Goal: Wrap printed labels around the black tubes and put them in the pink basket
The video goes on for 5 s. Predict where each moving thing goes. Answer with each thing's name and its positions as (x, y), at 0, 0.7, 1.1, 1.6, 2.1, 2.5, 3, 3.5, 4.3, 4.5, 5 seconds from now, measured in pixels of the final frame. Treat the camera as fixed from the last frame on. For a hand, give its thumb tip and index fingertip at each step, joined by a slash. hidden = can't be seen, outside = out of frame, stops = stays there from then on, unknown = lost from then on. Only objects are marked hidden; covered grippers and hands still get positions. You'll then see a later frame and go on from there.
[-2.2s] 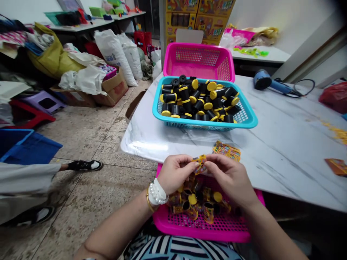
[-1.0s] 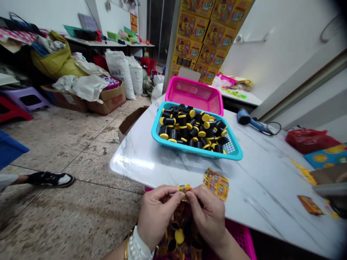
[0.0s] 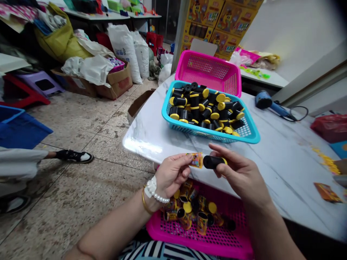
yellow printed label sleeve: (196, 160) (195, 163) (197, 165) (198, 165) (199, 171) (196, 165) (200, 166) (207, 172) (203, 174) (201, 175) (201, 176)
black tube with yellow cap: (214, 162) (208, 165) (215, 168) (212, 170) (216, 177) (226, 171) (213, 172) (216, 176) (208, 176) (207, 178) (204, 178)
left hand: (196, 157)/(197, 160) (195, 156)/(192, 166) (195, 159)/(195, 169) (198, 159)/(197, 167) (197, 164)/(196, 174) (199, 160)/(195, 168) (198, 157)/(199, 168) (207, 172)/(200, 157) (215, 178)/(207, 174) (214, 177)/(209, 173) (206, 174)/(202, 175)
right hand: (214, 165)/(210, 149) (203, 166)/(199, 156) (213, 166)/(211, 158) (207, 170)/(206, 157) (208, 179)/(215, 171) (221, 173)/(226, 167) (206, 174)/(212, 168) (208, 181)/(221, 175) (214, 179)/(214, 172) (212, 188)/(214, 178) (209, 189)/(212, 179)

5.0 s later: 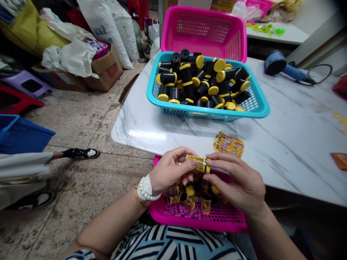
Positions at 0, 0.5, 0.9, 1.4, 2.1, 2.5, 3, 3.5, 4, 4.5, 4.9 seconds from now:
yellow printed label sleeve: (197, 163) (199, 165) (202, 165) (199, 174) (193, 182) (197, 182) (195, 181) (194, 180) (198, 180) (199, 181) (202, 179)
black tube with yellow cap: (201, 165) (203, 167) (204, 167) (201, 177) (195, 184) (199, 185) (196, 184) (196, 183) (200, 182) (202, 182) (205, 181)
left hand: (201, 161)/(198, 162) (208, 171)/(206, 154) (207, 170)/(205, 163) (206, 171)/(197, 176) (204, 176)/(195, 184) (201, 172)/(194, 183) (200, 174)/(195, 179) (194, 167)/(195, 182) (204, 181)/(201, 178) (208, 190)/(208, 180) (208, 182)/(203, 177)
right hand: (207, 176)/(208, 166) (210, 176)/(214, 166) (207, 172)/(207, 166) (207, 183)/(207, 175) (205, 189)/(204, 181) (204, 191)/(201, 182) (205, 192)/(201, 183) (205, 191)/(200, 186) (206, 196)/(206, 180) (204, 190)/(207, 185) (209, 188)/(210, 179)

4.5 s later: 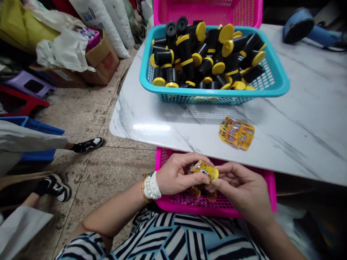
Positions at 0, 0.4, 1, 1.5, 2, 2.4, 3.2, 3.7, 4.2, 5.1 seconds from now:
black tube with yellow cap: (208, 172) (210, 170) (211, 168) (210, 175) (209, 177) (201, 179) hidden hidden hidden hidden
yellow printed label sleeve: hidden hidden hidden hidden hidden hidden (221, 140) (218, 146) (209, 142) (192, 136)
left hand: (214, 180)/(213, 169) (213, 172)/(208, 166) (216, 173)/(213, 164) (210, 157)/(204, 171) (216, 170)/(209, 174) (208, 173)/(200, 177) (220, 141)/(214, 146) (209, 147)/(207, 153) (209, 148)/(204, 149) (190, 132)/(188, 139)
right hand: (210, 180)/(212, 175) (214, 178)/(216, 168) (212, 176)/(216, 166) (213, 182)/(212, 170) (217, 183)/(216, 181) (223, 175)/(219, 175) (224, 150)/(225, 139) (224, 142)/(220, 150) (216, 146)/(213, 155) unknown

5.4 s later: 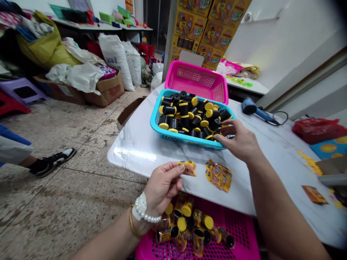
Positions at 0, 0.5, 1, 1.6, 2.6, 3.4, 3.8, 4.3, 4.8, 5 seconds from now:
yellow printed label sleeve: (188, 168) (186, 169) (194, 173) (195, 182) (195, 190) (200, 191) (193, 193) (194, 188) (198, 214) (201, 220)
black tube with yellow cap: (221, 132) (223, 138) (210, 179) (205, 186) (200, 191) (204, 193) (196, 194) (197, 190) (200, 215) (203, 222)
left hand: (187, 167)/(183, 169) (186, 166)/(181, 168) (192, 169)/(190, 172) (189, 174)/(193, 180) (203, 195)/(200, 189) (206, 203)/(203, 183) (200, 201)/(202, 188) (203, 198)/(197, 178) (198, 199)/(190, 215) (201, 212)/(197, 217)
right hand: (214, 135)/(219, 126) (220, 145)/(219, 134) (212, 185)/(203, 161) (206, 191)/(200, 175) (204, 200)/(207, 186) (208, 201)/(212, 189) (200, 201)/(203, 188) (200, 199)/(203, 186) (203, 227)/(200, 204) (206, 231)/(205, 221)

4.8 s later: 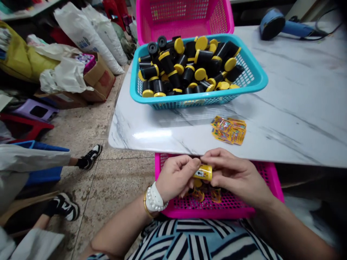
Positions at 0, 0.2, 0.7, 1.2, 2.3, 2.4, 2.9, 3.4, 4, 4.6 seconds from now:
black tube with yellow cap: (204, 173) (209, 178) (197, 170) hidden hidden hidden hidden hidden hidden hidden
yellow printed label sleeve: hidden hidden (223, 126) (203, 134) (199, 141) (197, 141) (187, 139) (195, 141) (195, 141) (201, 143)
black tube with yellow cap: (234, 74) (234, 74) (234, 74) (234, 74) (234, 74) (234, 74) (232, 71) (208, 126) (226, 140) (220, 144)
left hand: (200, 159)/(196, 174) (203, 170)/(204, 174) (209, 176)/(200, 163) (205, 135)/(204, 140) (195, 145)/(192, 147) (195, 146)/(192, 148) (187, 137)/(190, 144) (196, 138)/(196, 143) (195, 138)/(194, 142) (194, 136)/(196, 146)
right hand: (208, 183)/(203, 163) (212, 185)/(210, 176) (226, 128)/(223, 123) (212, 146)/(207, 134) (207, 143)/(207, 152) (203, 144)/(203, 153) (231, 75)/(232, 65) (215, 132)/(212, 108) (229, 145)/(227, 128) (214, 149)/(222, 135)

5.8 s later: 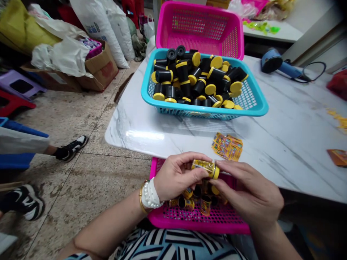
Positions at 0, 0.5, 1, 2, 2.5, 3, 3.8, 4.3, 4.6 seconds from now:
yellow printed label sleeve: (203, 168) (207, 170) (205, 190) (195, 185) hidden hidden hidden hidden hidden
black tube with yellow cap: (208, 170) (212, 169) (207, 190) (195, 187) hidden hidden hidden hidden hidden
yellow printed label sleeve: hidden hidden hidden hidden (221, 143) (203, 160) (196, 154) (185, 143) (185, 148)
black tube with yellow cap: (216, 75) (216, 75) (216, 75) (216, 75) (216, 75) (216, 75) (216, 75) (214, 76) (224, 90)
left hand: (210, 171)/(213, 163) (211, 173)/(208, 158) (204, 178)/(196, 190) (200, 175)/(197, 192) (203, 170)/(199, 166) (210, 153)/(203, 161) (196, 155)/(192, 162) (187, 142)/(185, 148) (187, 144)/(187, 150)
right hand: (215, 181)/(219, 166) (215, 179)/(220, 164) (206, 200)/(204, 179) (206, 191)/(204, 191) (225, 150)/(223, 149) (214, 158)/(210, 161) (209, 157)/(205, 165) (210, 78)/(218, 70) (220, 99)/(219, 82)

